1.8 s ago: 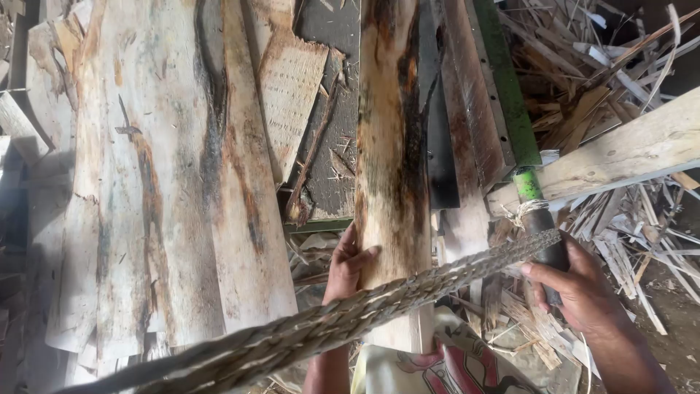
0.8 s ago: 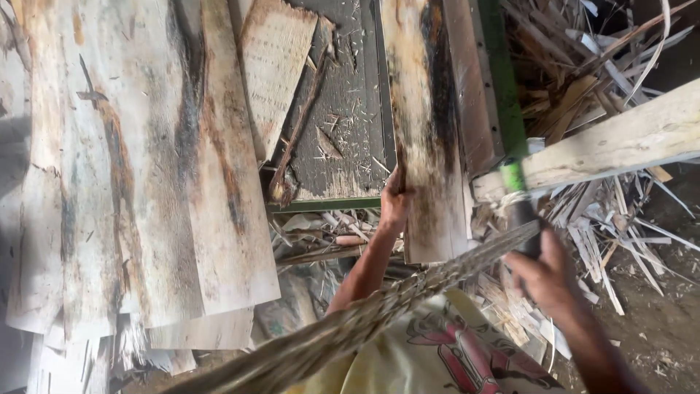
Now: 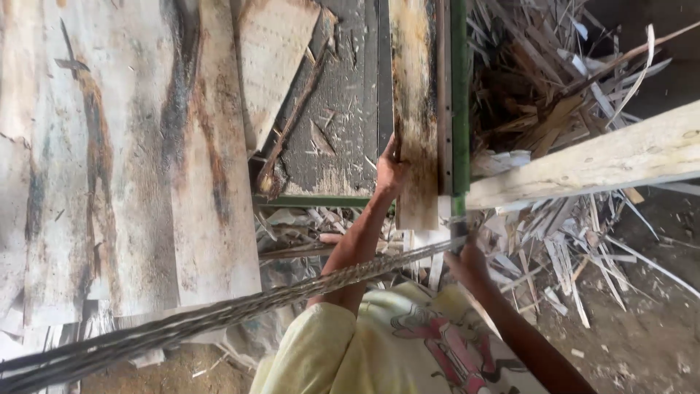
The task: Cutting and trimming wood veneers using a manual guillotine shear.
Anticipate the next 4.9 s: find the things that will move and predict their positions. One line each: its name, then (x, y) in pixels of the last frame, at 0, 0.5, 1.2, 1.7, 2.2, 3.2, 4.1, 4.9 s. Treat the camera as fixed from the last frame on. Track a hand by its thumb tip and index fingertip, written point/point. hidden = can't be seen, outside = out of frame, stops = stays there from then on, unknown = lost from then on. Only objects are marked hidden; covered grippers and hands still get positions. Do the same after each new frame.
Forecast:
narrow veneer strip with dark stains: (416, 104) (388, 106) (365, 99) (322, 135) (325, 142) (217, 126) (331, 48) (412, 67)
green guillotine blade arm with black handle: (459, 126) (481, 123) (482, 119) (477, 123) (481, 135) (474, 120) (474, 120) (492, 93)
left hand: (407, 163)/(399, 131) (380, 182)/(371, 158) (335, 214)/(328, 191) (332, 258)/(315, 249) (292, 242)/(285, 232) (7, 329)/outside (313, 68)/(309, 54) (399, 177)/(385, 153)
right hand: (451, 254)/(468, 230) (477, 260)/(495, 237) (478, 263)/(491, 242) (473, 263)/(481, 244) (480, 262)/(482, 253) (136, 163)/(153, 149) (388, 236)/(393, 225) (494, 254)/(490, 239)

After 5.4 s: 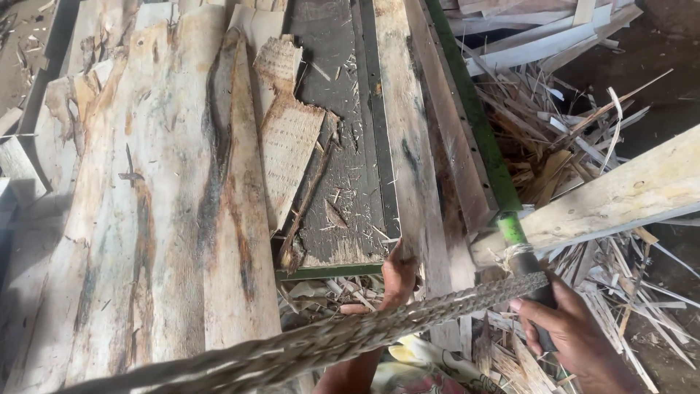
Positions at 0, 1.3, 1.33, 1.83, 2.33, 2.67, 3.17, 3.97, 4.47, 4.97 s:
narrow veneer strip with dark stains: (411, 159) (412, 163) (413, 164) (425, 158) (411, 149) (416, 154) (314, 178) (285, 201) (277, 240) (296, 267)
green guillotine blade arm with black handle: (483, 153) (458, 162) (463, 161) (462, 171) (484, 164) (499, 175) (501, 181) (501, 172) (523, 171) (523, 171)
left hand: (414, 259)/(402, 234) (422, 245)/(407, 230) (422, 242)/(406, 228) (424, 222)/(418, 204) (414, 206)/(413, 210) (420, 183)/(413, 183) (383, 208)/(377, 211) (329, 211)/(310, 209) (295, 246)/(297, 242) (304, 265)/(315, 257)
right hand: (516, 306)/(517, 270) (500, 302)/(504, 278) (505, 302)/(509, 279) (475, 308)/(489, 283) (510, 305)/(514, 277) (508, 303)/(515, 276) (502, 305)/(504, 282) (501, 292)/(510, 270) (533, 282)/(510, 264) (448, 295)/(450, 290)

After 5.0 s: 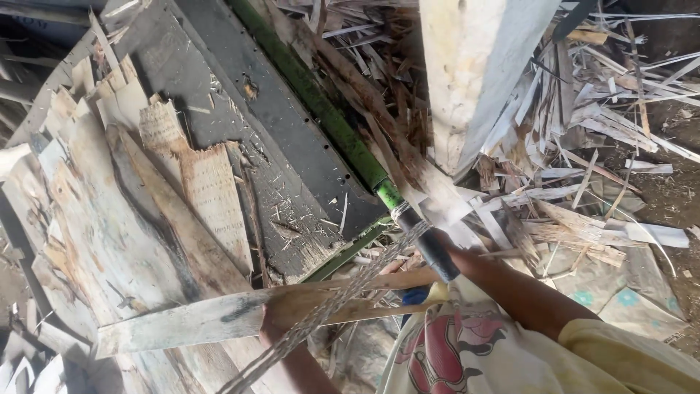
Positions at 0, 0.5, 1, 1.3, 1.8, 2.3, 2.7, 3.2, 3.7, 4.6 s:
narrow veneer strip with dark stains: (257, 312) (252, 337) (231, 276) (246, 259) (253, 248) (229, 272) (235, 274) (261, 300) outside hidden
green guillotine blade arm with black handle: (339, 137) (339, 137) (339, 137) (335, 163) (324, 167) (344, 150) (341, 142) (289, 99) stops
left hand: (262, 306)/(271, 292) (225, 357)/(231, 331) (275, 228)/(279, 228) (265, 247)/(275, 244) (283, 223)/(279, 226) (290, 225)/(287, 226) (293, 247)/(288, 246) (318, 296)/(315, 294) outside (311, 314)/(311, 299)
right hand: (414, 240)/(417, 233) (471, 226)/(480, 199) (468, 228)/(455, 203) (414, 250)/(418, 212) (412, 253)/(408, 219) (431, 247)/(429, 220) (421, 229)/(423, 223) (414, 272)/(417, 255) (273, 370)/(266, 351) (399, 302)/(401, 302)

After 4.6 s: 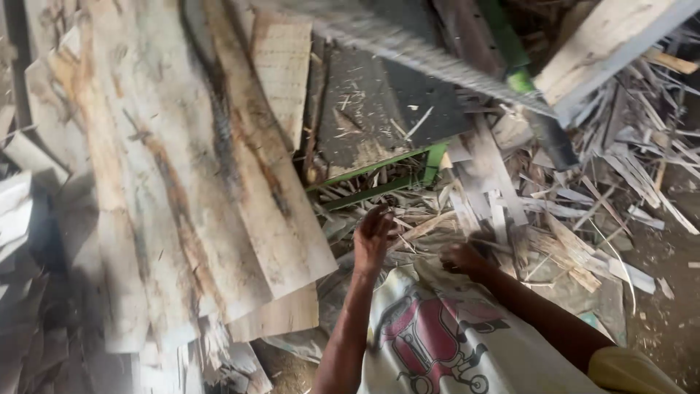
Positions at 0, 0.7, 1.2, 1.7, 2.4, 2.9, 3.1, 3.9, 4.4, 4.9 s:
green guillotine blade arm with black handle: (503, 55) (503, 55) (503, 55) (503, 55) (503, 55) (503, 55) (503, 55) (460, 7) (473, 10) (465, 15)
ragged veneer piece with brown patch and hole: (487, 164) (487, 164) (487, 164) (467, 99) (512, 9) outside outside outside (385, 43) (396, 65)
left hand: (389, 217)/(387, 206) (380, 104)/(359, 105) (385, 100)/(365, 98) (389, 98)/(369, 95) (390, 101)/(367, 102) (427, 53)/(422, 51) outside outside (406, 137)/(395, 122) (424, 162)/(411, 142)
right hand: (441, 254)/(441, 255) (488, 201)/(485, 203) (471, 186)/(470, 193) (482, 148)/(484, 144) (566, 66)/(570, 68) outside outside (526, 117)/(516, 105) (527, 152)/(524, 138) (504, 143)/(509, 109)

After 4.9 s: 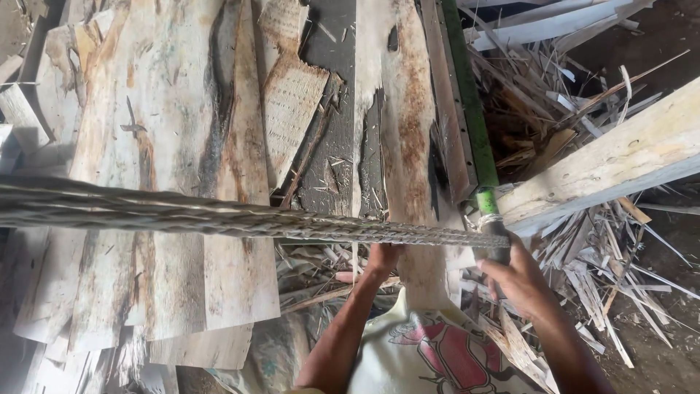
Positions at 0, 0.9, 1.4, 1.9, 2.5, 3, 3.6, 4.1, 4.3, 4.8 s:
green guillotine blade arm with black handle: (472, 131) (466, 149) (469, 136) (478, 150) (505, 136) stops
ragged veneer piece with brown patch and hole: (405, 142) (415, 136) (396, 132) (387, 140) (395, 161) (404, 128) (394, 127) (387, 113) (395, 124) (383, 145)
left hand: (406, 241)/(399, 218) (415, 196)/(402, 169) (392, 206)/(383, 180) (416, 238)/(381, 207) (386, 254)/(390, 253) (388, 241)/(387, 238) (402, 246)/(389, 237) (412, 196)/(402, 173) (400, 192)/(398, 160) (375, 231)/(377, 223)
right hand: (478, 261)/(492, 228) (474, 265)/(490, 243) (475, 269)/(488, 246) (476, 265)/(486, 248) (441, 257)/(436, 261) (452, 270)/(451, 273) (429, 278)/(425, 261) (413, 269)/(415, 242) (425, 270)/(421, 243) (432, 297)/(430, 274)

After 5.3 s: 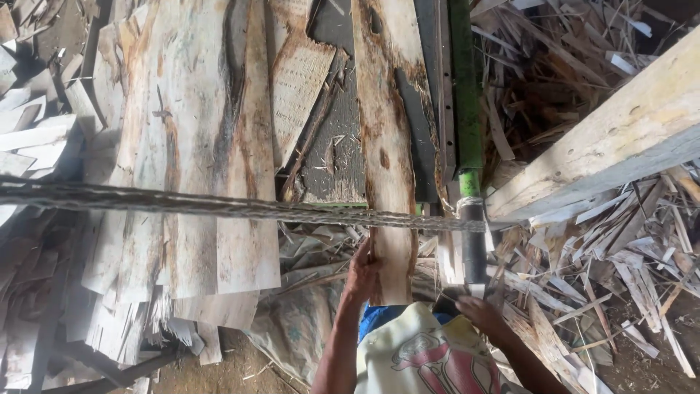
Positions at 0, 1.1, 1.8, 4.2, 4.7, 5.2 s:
green guillotine blade arm with black handle: (465, 120) (456, 125) (463, 119) (469, 159) stops
ragged veneer piece with brown patch and hole: (386, 137) (397, 145) (409, 147) (401, 185) (397, 178) (392, 182)
left hand: (382, 262)/(378, 232) (385, 264)/(382, 233) (397, 273)/(392, 246) (387, 260)/(382, 240) (386, 250)/(381, 230) (376, 267)/(373, 247)
right hand: (458, 310)/(457, 304) (454, 246)/(469, 233) (455, 242)/(474, 221) unknown

